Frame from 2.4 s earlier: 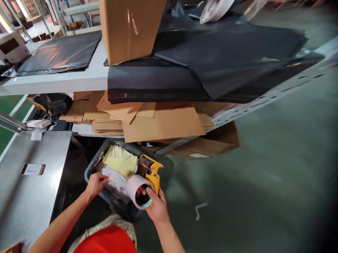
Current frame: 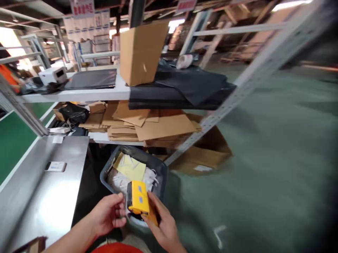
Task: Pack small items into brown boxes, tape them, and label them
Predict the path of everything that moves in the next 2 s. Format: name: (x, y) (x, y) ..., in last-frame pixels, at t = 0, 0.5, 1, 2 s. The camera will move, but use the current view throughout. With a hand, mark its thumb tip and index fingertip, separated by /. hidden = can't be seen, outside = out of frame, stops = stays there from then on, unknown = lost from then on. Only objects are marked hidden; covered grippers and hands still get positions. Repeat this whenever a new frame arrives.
yellow tape dispenser with tape roll: (139, 202) (117, 234) (103, 238) (100, 248)
left hand: (123, 193)/(124, 203) (102, 226)/(96, 232) (83, 209)/(78, 222) (66, 217)/(62, 230)
right hand: (143, 213)/(146, 195) (122, 233)/(116, 209) (114, 251)/(101, 221) outside/(115, 224)

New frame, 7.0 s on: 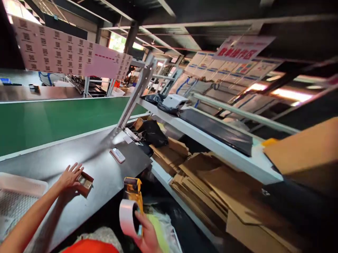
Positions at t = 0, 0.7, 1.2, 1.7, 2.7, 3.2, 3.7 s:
yellow tape dispenser with tape roll: (131, 207) (116, 171) (97, 183) (98, 186) (94, 194) stops
small brown cardboard box: (83, 183) (93, 193) (86, 195) (87, 195) (84, 203) (84, 207) (83, 211)
left hand: (79, 185)/(85, 171) (86, 197)/(89, 188) (88, 198)/(89, 187) (80, 190)/(87, 194) (78, 193)/(82, 194) (80, 196)/(80, 193) (84, 213)/(83, 200)
right hand: (135, 211)/(134, 207) (118, 170)/(114, 166) (103, 187)/(95, 179) (103, 188)/(96, 182) (101, 197)/(94, 191) (104, 194)/(94, 191) (104, 193)/(93, 191)

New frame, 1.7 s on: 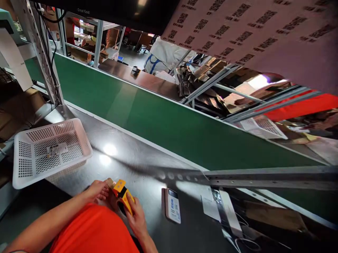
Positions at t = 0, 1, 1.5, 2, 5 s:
yellow tape dispenser with tape roll: (123, 197) (114, 194) (113, 195) (113, 200) (173, 210)
small brown cardboard box: (108, 190) (102, 190) (100, 191) (98, 194) (115, 193)
left hand: (107, 179)/(109, 189) (104, 178)/(106, 182) (104, 181)/(105, 179) (97, 195)/(103, 186) (108, 192)/(117, 166)
right hand: (126, 206)/(124, 192) (118, 209)/(116, 194) (122, 210)/(116, 194) (122, 210)/(116, 193) (159, 195)/(161, 188)

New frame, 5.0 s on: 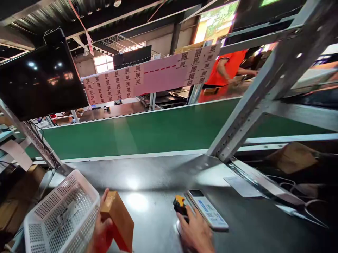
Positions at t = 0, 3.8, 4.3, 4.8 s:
small brown cardboard box: (118, 221) hidden (133, 208) (133, 208)
white shipping label: hidden hidden (126, 228) (140, 226)

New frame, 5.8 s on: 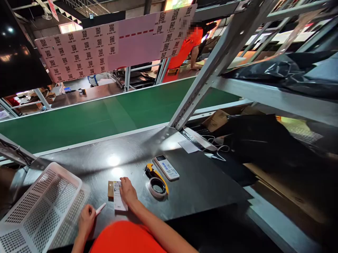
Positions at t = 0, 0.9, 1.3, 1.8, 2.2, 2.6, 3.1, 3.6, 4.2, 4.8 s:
small brown cardboard box: (116, 190) (116, 190) (116, 190) (116, 190) (116, 190) (108, 193) (105, 193) (107, 188) (107, 184) (113, 194)
white shipping label: (119, 196) (114, 193) (115, 192) (115, 196) (115, 197) (114, 193) (115, 193) (115, 190) (112, 187) (120, 192)
right hand: (123, 186)/(118, 179) (113, 190)/(110, 180) (112, 191)/(115, 176) (112, 187)/(111, 179) (108, 194)/(110, 181) (111, 206)/(109, 182) (115, 205)/(111, 183) (113, 200)/(112, 184) (111, 194)/(113, 183) (125, 204)/(117, 183)

